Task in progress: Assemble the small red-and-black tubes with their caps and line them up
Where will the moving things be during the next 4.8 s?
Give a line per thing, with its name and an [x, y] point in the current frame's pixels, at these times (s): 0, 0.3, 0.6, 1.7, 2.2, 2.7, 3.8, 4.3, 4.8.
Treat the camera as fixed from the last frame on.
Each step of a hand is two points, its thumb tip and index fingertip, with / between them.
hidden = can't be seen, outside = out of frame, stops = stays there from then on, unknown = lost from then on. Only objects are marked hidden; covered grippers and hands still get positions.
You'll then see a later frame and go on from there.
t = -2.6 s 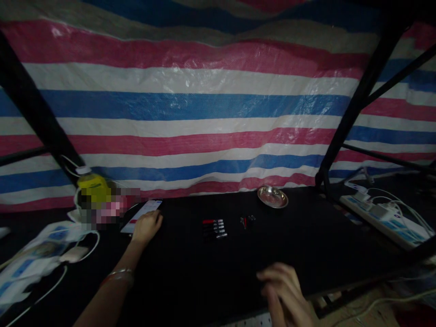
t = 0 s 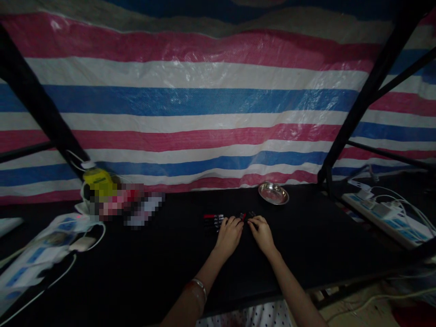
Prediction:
black tube with silver end: [213, 232] [213, 232] [213, 232] [213, 232] [213, 232] [213, 232] [217, 234] [217, 241] [217, 249]
small black clip-like cap: hidden [249, 217] [252, 215] [247, 211] [241, 216] [240, 217] [233, 228] stops
left hand: [241, 228]/[246, 225] [241, 228]/[244, 227] [239, 224]/[241, 222] [239, 223]/[244, 221] [237, 220]/[241, 218] [237, 220]/[241, 218] [214, 238]/[218, 232] [217, 238]/[220, 237] [218, 241]/[222, 235]
right hand: [250, 222]/[246, 220] [254, 219]/[251, 217] [256, 215]/[255, 215] [249, 209]/[248, 208] [242, 213]/[241, 212] [241, 215]/[240, 214] [234, 224]/[235, 220] stops

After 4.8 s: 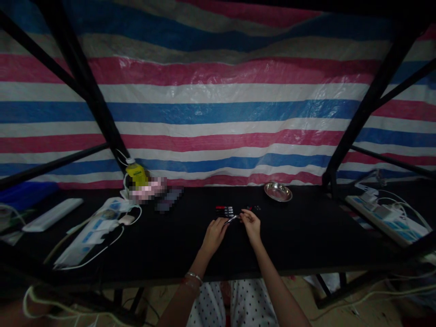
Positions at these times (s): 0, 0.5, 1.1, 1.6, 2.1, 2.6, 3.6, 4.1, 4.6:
black tube with silver end: [228, 222] [229, 221] [226, 220] [226, 214] [224, 219] [224, 216] [222, 214] stops
small black clip-like cap: hidden hidden hidden hidden hidden hidden [246, 206] [247, 210] [245, 217]
left hand: [228, 224]/[230, 221] [228, 225]/[230, 219] [228, 224]/[228, 216] [224, 221]/[223, 219] [217, 224]/[218, 220] [215, 223]/[215, 222] [239, 209]/[244, 207] [244, 214]/[248, 212] [242, 227]/[247, 221]
right hand: [241, 214]/[242, 211] [237, 216]/[238, 209] [232, 218]/[232, 211] [234, 210]/[234, 208] [233, 222]/[233, 221] [233, 221]/[232, 220] [254, 217]/[251, 213] stops

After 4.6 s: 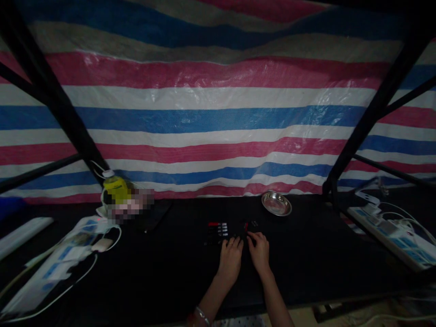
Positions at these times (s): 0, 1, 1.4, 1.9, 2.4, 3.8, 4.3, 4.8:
small black clip-like cap: [242, 237] [242, 242] [243, 246] [240, 243] [238, 243] [230, 234] [226, 227] [228, 225]
left hand: [237, 249]/[244, 241] [238, 248]/[242, 242] [238, 250]/[242, 246] [234, 248]/[239, 244] [234, 248]/[238, 245] [210, 242]/[207, 233] [215, 245]/[214, 235] [218, 244]/[218, 236]
right hand: [250, 237]/[247, 233] [254, 236]/[252, 237] [246, 238]/[247, 241] [244, 238]/[245, 241] [241, 240]/[242, 243] [234, 227]/[238, 228] [229, 225]/[233, 223] [231, 221]/[236, 219]

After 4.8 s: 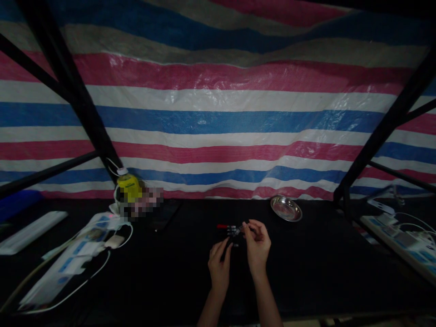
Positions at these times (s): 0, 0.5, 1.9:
left hand: [230, 247]/[229, 238] [232, 248]/[231, 239] [213, 237]/[215, 238]
right hand: [245, 224]/[249, 222] [235, 232]/[236, 230] [236, 239]/[236, 236]

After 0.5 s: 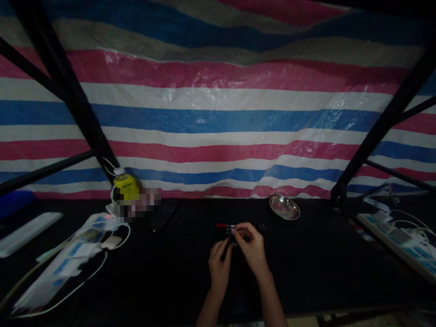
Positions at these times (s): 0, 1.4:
left hand: [231, 247]/[230, 239] [212, 236]/[214, 237]

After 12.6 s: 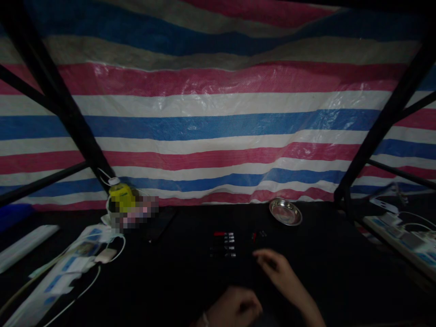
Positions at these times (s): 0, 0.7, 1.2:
right hand: [261, 261]/[253, 256] [263, 237]/[259, 233] [265, 234]/[262, 232]

